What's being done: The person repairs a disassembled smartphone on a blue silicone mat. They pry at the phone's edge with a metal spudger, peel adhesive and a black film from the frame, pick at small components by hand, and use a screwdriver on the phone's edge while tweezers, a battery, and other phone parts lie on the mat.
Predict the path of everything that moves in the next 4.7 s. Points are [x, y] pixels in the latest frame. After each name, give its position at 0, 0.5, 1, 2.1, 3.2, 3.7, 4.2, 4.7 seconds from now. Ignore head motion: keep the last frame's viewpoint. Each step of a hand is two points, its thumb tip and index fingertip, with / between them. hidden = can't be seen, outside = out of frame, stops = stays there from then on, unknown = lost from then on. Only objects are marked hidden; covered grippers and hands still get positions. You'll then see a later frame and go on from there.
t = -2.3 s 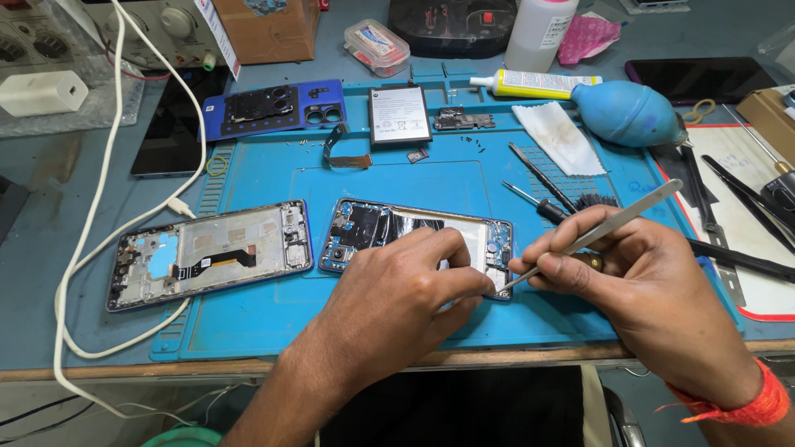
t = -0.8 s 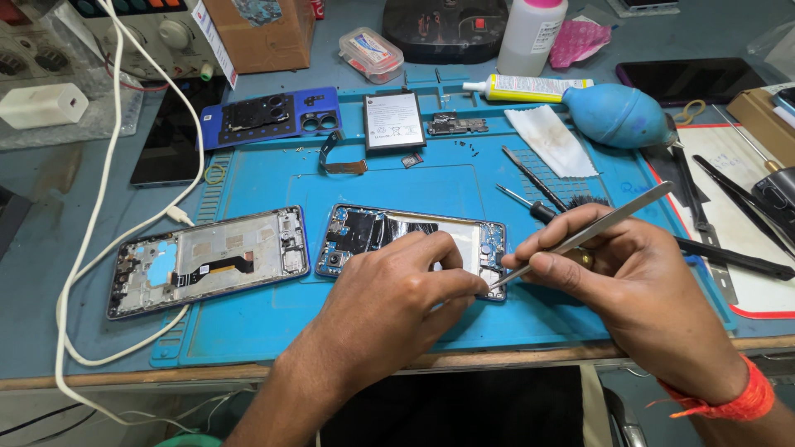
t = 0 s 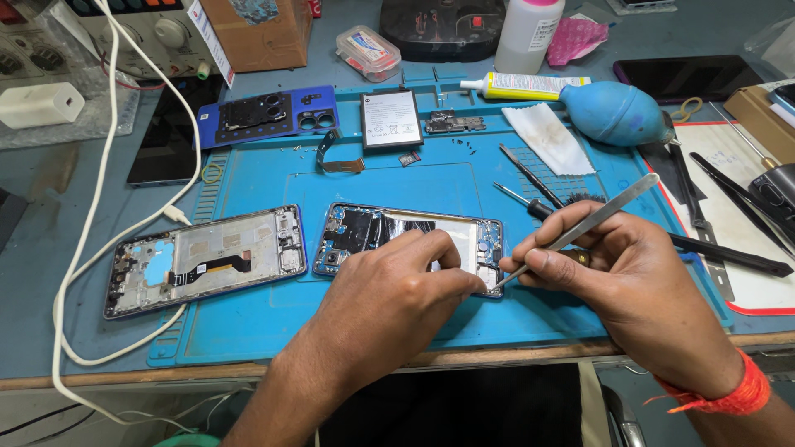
silver metal tweezers: [578, 231] [579, 233] [582, 234] [586, 240] [610, 232] [644, 212] [524, 233] [529, 225]
black precision screwdriver: [540, 211] [540, 211] [540, 211] [540, 211] [540, 211] [540, 211] [539, 209] [605, 189]
left hand: [459, 297]/[471, 292] [459, 299]/[470, 292] [457, 302]/[469, 294] [460, 302]/[470, 296] [354, 296]/[348, 286] [359, 290]/[347, 283] [396, 271]/[386, 259] [470, 285]/[450, 241]
right hand: [536, 253]/[536, 246] [534, 257]/[537, 249] [534, 257]/[536, 254] [533, 267]/[538, 260] [554, 254]/[554, 234] [593, 223]/[603, 180] [540, 247]/[548, 225] [617, 214]/[623, 205]

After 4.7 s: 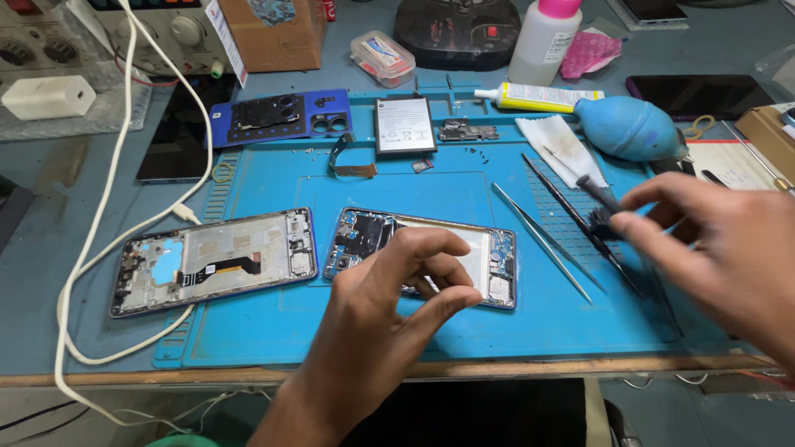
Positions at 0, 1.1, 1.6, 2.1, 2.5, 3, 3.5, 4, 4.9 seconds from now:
black precision screwdriver: [611, 202] [591, 254] [628, 232] [599, 242] [589, 242] [579, 253] [574, 254] [575, 254] [558, 242]
left hand: [476, 294]/[458, 250] [484, 297]/[487, 250] [506, 307]/[506, 262] [477, 315]/[507, 267] [482, 312]/[509, 267] [486, 306]/[507, 268] [482, 306]/[500, 276] [481, 305]/[500, 276] [471, 315]/[478, 303]
right hand: [622, 228]/[627, 219] [616, 265]/[602, 237] [614, 239]/[646, 154] [576, 263]/[601, 205] [570, 268]/[587, 209] [578, 277]/[573, 226] [577, 275]/[568, 226] [577, 277]/[572, 224] [548, 271]/[547, 201]

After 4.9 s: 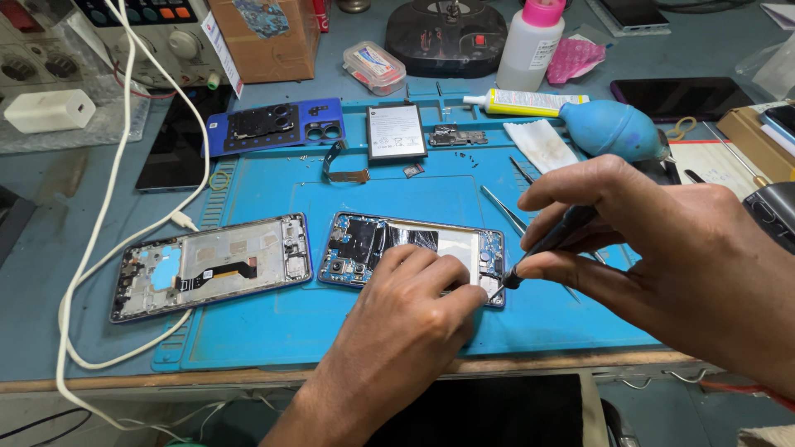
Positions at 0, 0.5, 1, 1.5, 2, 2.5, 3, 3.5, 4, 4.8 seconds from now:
black precision screwdriver: [549, 242] [547, 256] [540, 242] [545, 234] [538, 258] [541, 237] [545, 246] [593, 220] [670, 354] [674, 441]
left hand: [467, 316]/[474, 305] [461, 317]/[474, 302] [459, 315]/[472, 302] [462, 314]/[474, 300] [462, 314]/[473, 304] [460, 314]/[474, 302] [468, 310]/[469, 298] [472, 312]/[467, 289] [480, 369]/[475, 341] [528, 433]/[508, 423]
right hand: [541, 271]/[537, 202] [544, 274]/[535, 223] [538, 265]/[556, 212] [526, 265]/[547, 211] [533, 270]/[545, 231] [539, 268]/[546, 223] [548, 266]/[544, 225] [577, 246]/[601, 135] [671, 358]/[659, 298] [711, 397]/[616, 433]

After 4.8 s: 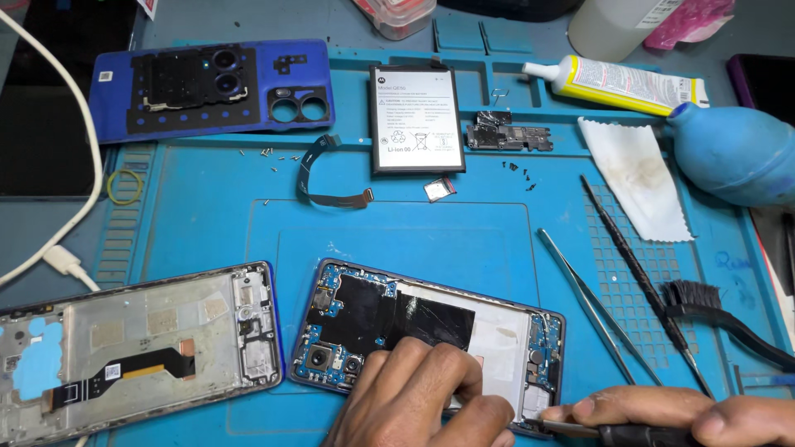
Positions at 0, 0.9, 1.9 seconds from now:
black precision screwdriver: [646, 436] [648, 438] [695, 417]
right hand: [694, 403]/[589, 417] [693, 402]/[595, 418] [673, 382]/[622, 388]

